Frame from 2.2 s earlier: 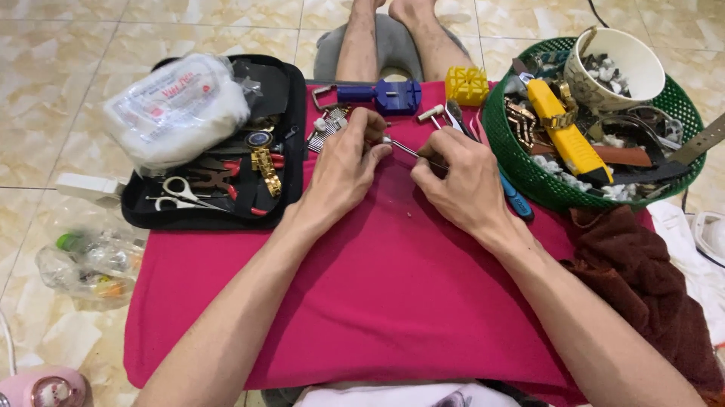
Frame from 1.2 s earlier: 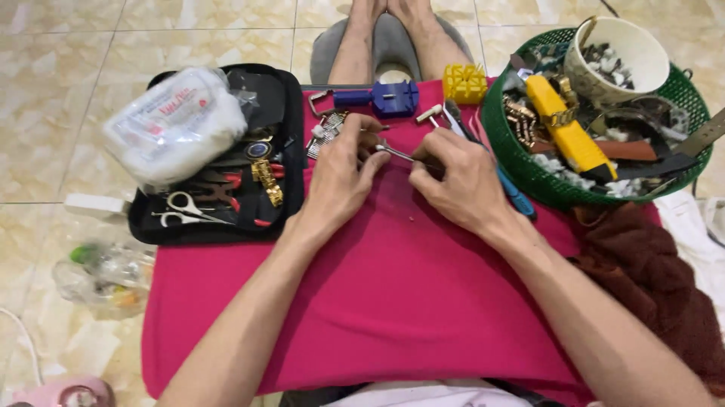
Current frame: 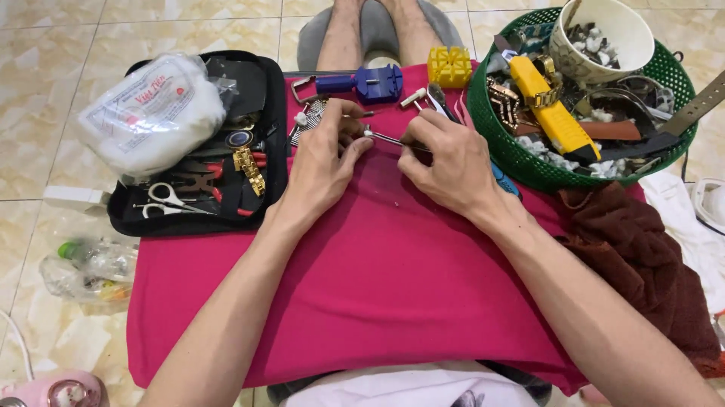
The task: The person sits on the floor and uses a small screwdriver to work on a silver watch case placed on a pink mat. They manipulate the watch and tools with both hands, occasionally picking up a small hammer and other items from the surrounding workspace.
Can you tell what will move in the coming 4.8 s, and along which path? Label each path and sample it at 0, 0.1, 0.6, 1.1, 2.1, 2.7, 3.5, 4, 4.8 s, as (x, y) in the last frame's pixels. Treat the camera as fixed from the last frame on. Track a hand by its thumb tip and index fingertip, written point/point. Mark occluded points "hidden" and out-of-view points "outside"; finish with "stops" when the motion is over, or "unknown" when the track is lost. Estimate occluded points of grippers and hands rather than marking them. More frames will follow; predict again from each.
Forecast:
left hand: (370, 139)/(362, 115) (369, 140)/(359, 117) (368, 142)/(357, 121) (369, 140)/(357, 120) (371, 141)/(361, 113) (371, 141)/(365, 129) (372, 142)/(361, 127) (372, 142)/(362, 132) (366, 139)/(352, 119)

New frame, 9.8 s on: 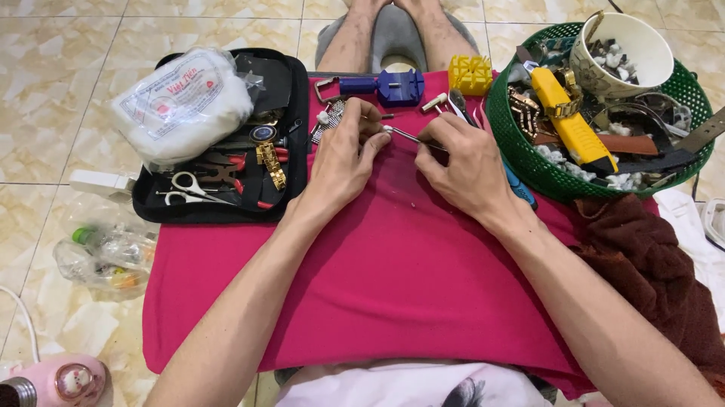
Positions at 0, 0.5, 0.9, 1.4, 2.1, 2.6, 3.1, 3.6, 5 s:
right hand: (417, 142)/(419, 142) (422, 142)/(424, 140) (421, 142)/(423, 139) (419, 148)/(422, 147) (418, 145)/(424, 144) (415, 147)/(422, 148) (418, 146)/(425, 145) (414, 143)/(424, 147) (420, 143)/(429, 154)

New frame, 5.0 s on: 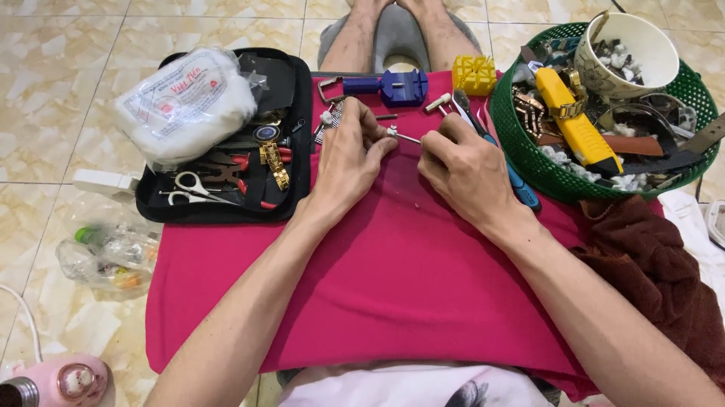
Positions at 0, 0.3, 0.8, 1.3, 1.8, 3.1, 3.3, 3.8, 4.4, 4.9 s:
left hand: (394, 140)/(376, 125) (397, 143)/(373, 128) (390, 139)/(369, 124) (387, 137)/(373, 123) (385, 137)/(375, 125) (386, 139)/(380, 115) (386, 138)/(383, 115) (385, 137)/(389, 116) (386, 139)/(391, 120) (386, 139)/(391, 122)

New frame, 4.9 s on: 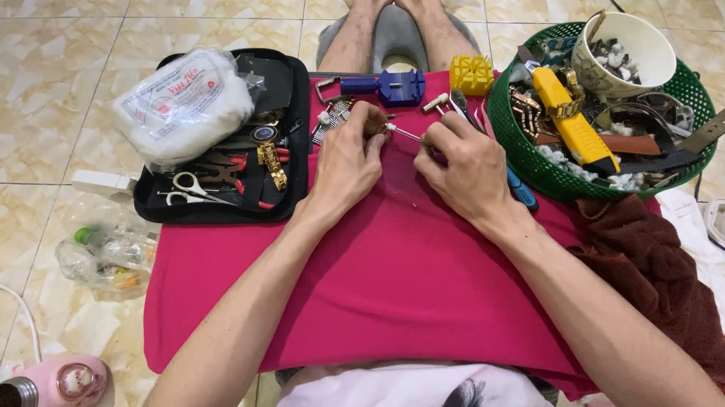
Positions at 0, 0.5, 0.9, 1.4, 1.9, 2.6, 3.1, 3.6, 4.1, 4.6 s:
left hand: (383, 139)/(387, 122) (383, 136)/(385, 122) (384, 133)/(386, 122) (382, 145)/(375, 108) (382, 147)/(376, 109) (384, 148)/(374, 104) (383, 148)/(374, 105) (384, 146)/(371, 105) (378, 150)/(383, 96) (382, 149)/(377, 102)

